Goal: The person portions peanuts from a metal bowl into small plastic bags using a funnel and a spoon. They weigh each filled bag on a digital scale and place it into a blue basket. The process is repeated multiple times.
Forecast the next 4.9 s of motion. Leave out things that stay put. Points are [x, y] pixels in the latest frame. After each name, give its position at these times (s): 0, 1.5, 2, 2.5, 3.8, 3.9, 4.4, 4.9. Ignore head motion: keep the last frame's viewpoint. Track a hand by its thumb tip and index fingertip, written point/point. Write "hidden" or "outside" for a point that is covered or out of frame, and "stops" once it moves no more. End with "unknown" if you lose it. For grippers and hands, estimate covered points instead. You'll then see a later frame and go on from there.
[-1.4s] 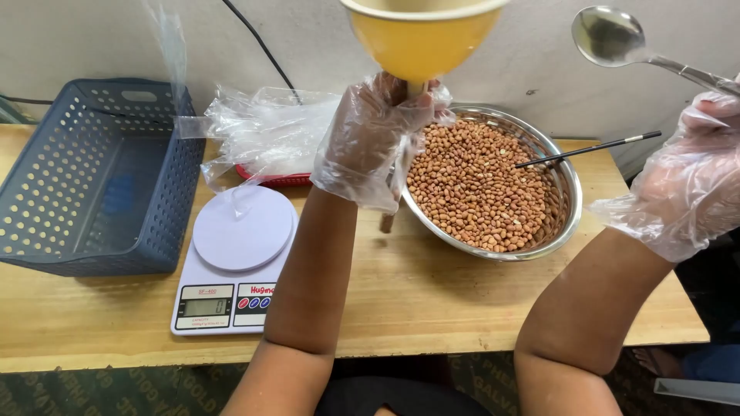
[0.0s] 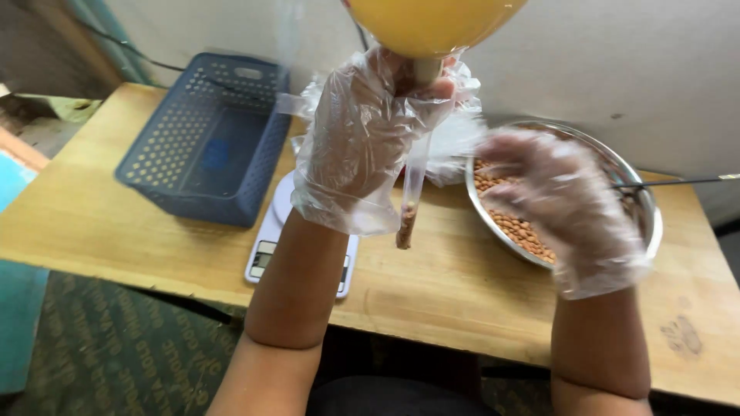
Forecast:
cream plastic funnel: [430, 21] [183, 110] [196, 112] [222, 110] [222, 119] [225, 118] [207, 115] [209, 110]
narrow clear plastic bag with peanuts: [409, 214] [281, 196] [286, 197] [313, 193] [301, 198] [301, 197] [290, 200] [260, 201]
left hand: [456, 86]/[449, 63] [243, 167]/[221, 155] [247, 176]/[218, 158] [245, 239]/[218, 223] [270, 167]/[214, 133] [269, 166]/[210, 129] [253, 162]/[207, 128] [264, 148]/[221, 144]
right hand: [485, 196]/[487, 143] [297, 199]/[299, 181] [306, 184]/[294, 162] [318, 164]/[312, 136] [349, 116]/[357, 119] [340, 118]/[347, 116] [337, 133]/[331, 92] [255, 215]/[253, 188]

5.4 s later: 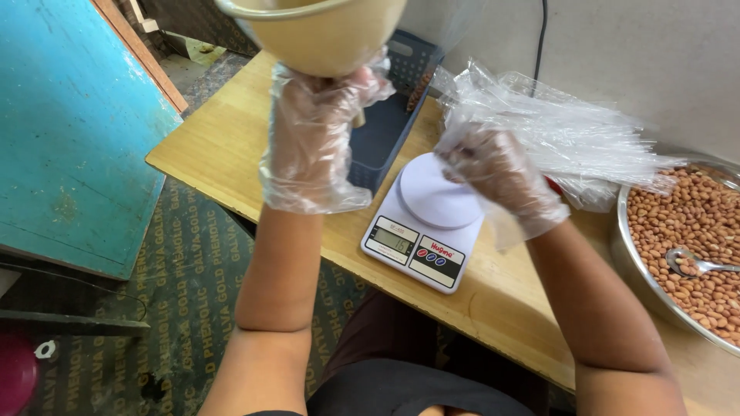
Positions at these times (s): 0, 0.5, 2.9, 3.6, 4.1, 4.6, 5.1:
cream plastic funnel: [320, 29] [191, 98] outside outside outside stops
narrow clear plastic bag with peanuts: [449, 156] [418, 91] [542, 62] stops
left hand: [374, 72]/[368, 58] [264, 145]/[269, 125] outside outside outside outside outside/[739, 58]
right hand: [438, 154]/[438, 160] outside/[455, 14] outside outside outside outside outside

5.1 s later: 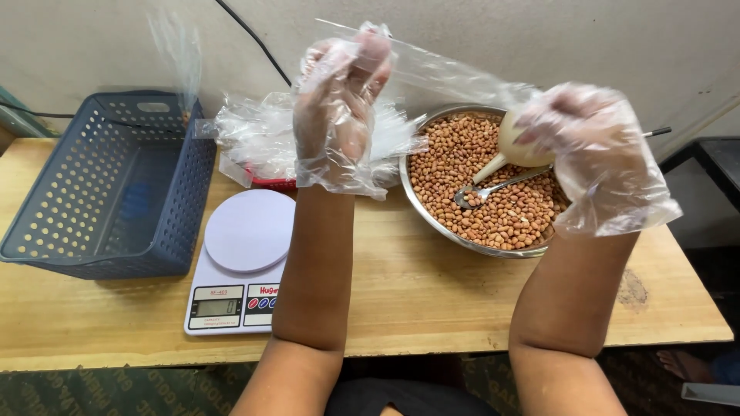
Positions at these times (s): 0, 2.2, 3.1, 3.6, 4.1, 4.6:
cream plastic funnel: [519, 141] [598, 57] [604, 60] [605, 61] stops
narrow clear plastic bag: [434, 72] [456, 118] [459, 118] [459, 118] [461, 120] [461, 125]
left hand: [344, 55]/[344, 46] [453, 135]/[451, 115] [465, 127]/[454, 113] [468, 124]/[458, 118] [465, 128]/[447, 124] [469, 132]/[446, 128]
right hand: [527, 115]/[526, 119] [723, 41]/[684, 71] [664, 68]/[640, 89] [668, 64]/[652, 79] [685, 59]/[643, 86] [675, 67]/[632, 95]

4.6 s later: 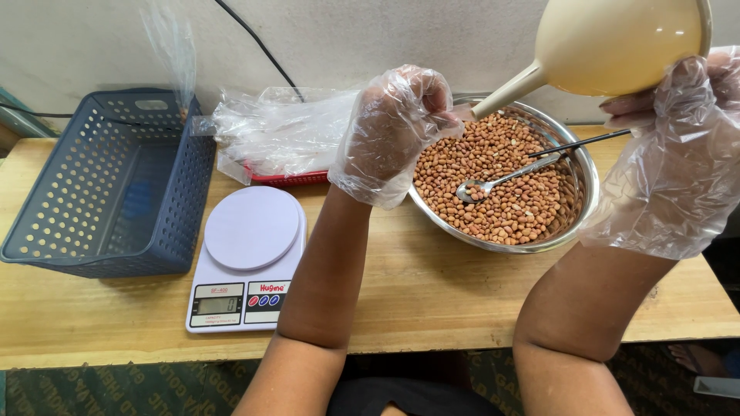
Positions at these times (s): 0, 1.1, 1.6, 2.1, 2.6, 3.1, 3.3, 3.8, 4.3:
cream plastic funnel: [613, 46] [553, 58] [523, 68] [504, 76] [487, 82] [507, 86] [482, 89] [398, 133] [396, 151]
narrow clear plastic bag: [458, 116] [445, 135] [435, 166] [421, 203] [426, 202] [419, 219] [400, 220] [374, 253] [391, 239]
left hand: [467, 123]/[442, 119] [478, 129]/[475, 134] [484, 138]/[480, 141] [461, 134]/[499, 103] [472, 156]/[475, 134] [471, 170]/[485, 116] [351, 244]/[432, 161] [405, 192]/[391, 200] [409, 204]/[400, 201]
right hand: [686, 48]/[640, 80] [618, 80]/[644, 87] [562, 106]/[574, 106] [541, 79]/[548, 94] [517, 93]/[527, 94] [570, 94]/[566, 89] [559, 100]/[548, 108] [505, 122]/[485, 92] [575, 171]/[550, 155]

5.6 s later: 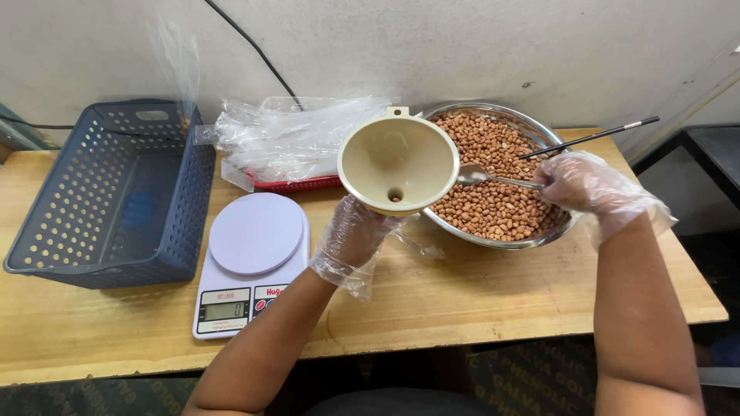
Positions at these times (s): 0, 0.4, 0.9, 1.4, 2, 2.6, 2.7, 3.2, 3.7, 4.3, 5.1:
cream plastic funnel: [398, 164] [360, 140] [375, 146] [416, 174] [419, 172] [417, 172] [414, 168] [378, 111] [420, 174] [429, 165] [386, 102]
metal spoon: [497, 178] [514, 152] [499, 158] [528, 134] [509, 122] [500, 118] [495, 119] [575, 72] [538, 124] [547, 130] [495, 170]
narrow clear plastic bag: [416, 243] [421, 241] [407, 232] [401, 229] [413, 235] [412, 237] [412, 239] [397, 231] [347, 210] [304, 192] [395, 188]
left hand: [397, 209]/[416, 194] [392, 182]/[396, 193] [391, 194]/[379, 183] [387, 208]/[382, 214] [398, 205]/[391, 217] [399, 207]/[393, 217] [402, 211]/[393, 222] [390, 170]/[392, 153] [335, 175]/[335, 175] [352, 201]/[343, 175] [413, 168]/[402, 155]
right hand: [543, 187]/[544, 195] [565, 111]/[568, 122] [535, 128]/[532, 131] [604, 109]/[588, 103] [605, 43]/[591, 58] [614, 37]/[592, 55] [607, 41]/[587, 56] [711, 58]/[686, 61] [632, 120]/[629, 119] [637, 128]/[631, 126] [530, 138]/[525, 138]

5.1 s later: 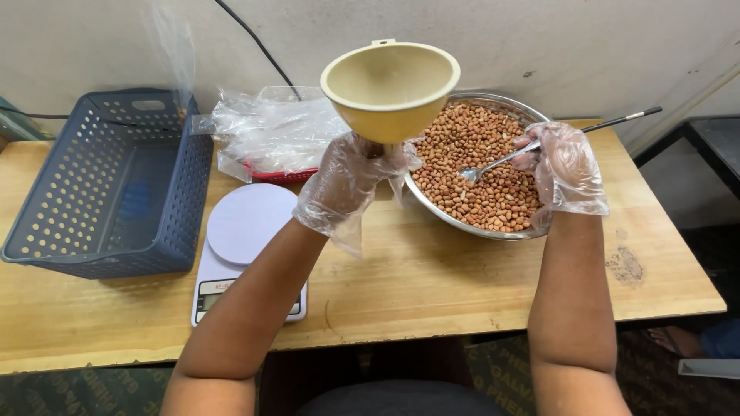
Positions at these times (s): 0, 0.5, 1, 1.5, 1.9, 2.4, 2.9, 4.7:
cream plastic funnel: [390, 91] [408, 148] [425, 160] [440, 149] [436, 149] [393, 149] [412, 221] [416, 231]
metal spoon: [499, 162] [515, 150] [517, 159] [520, 157] [520, 159] [522, 153] [531, 187] [491, 177]
black chopstick: [601, 125] [601, 125] [601, 125] [601, 125] [601, 125] [601, 125] [601, 125] [410, 240]
left hand: [418, 159]/[406, 146] [392, 172]/[401, 147] [371, 172]/[385, 165] [405, 150]/[395, 164] [409, 148]/[397, 159] [373, 151]/[379, 118] [383, 179]/[393, 153] [329, 210]/[337, 202]
right hand: [536, 129]/[530, 130] [565, 124]/[561, 129] [580, 121]/[572, 128] [586, 118]/[575, 124] [590, 122]/[580, 124] [589, 120]/[580, 122] [596, 160]/[590, 170] [515, 346]/[488, 318]

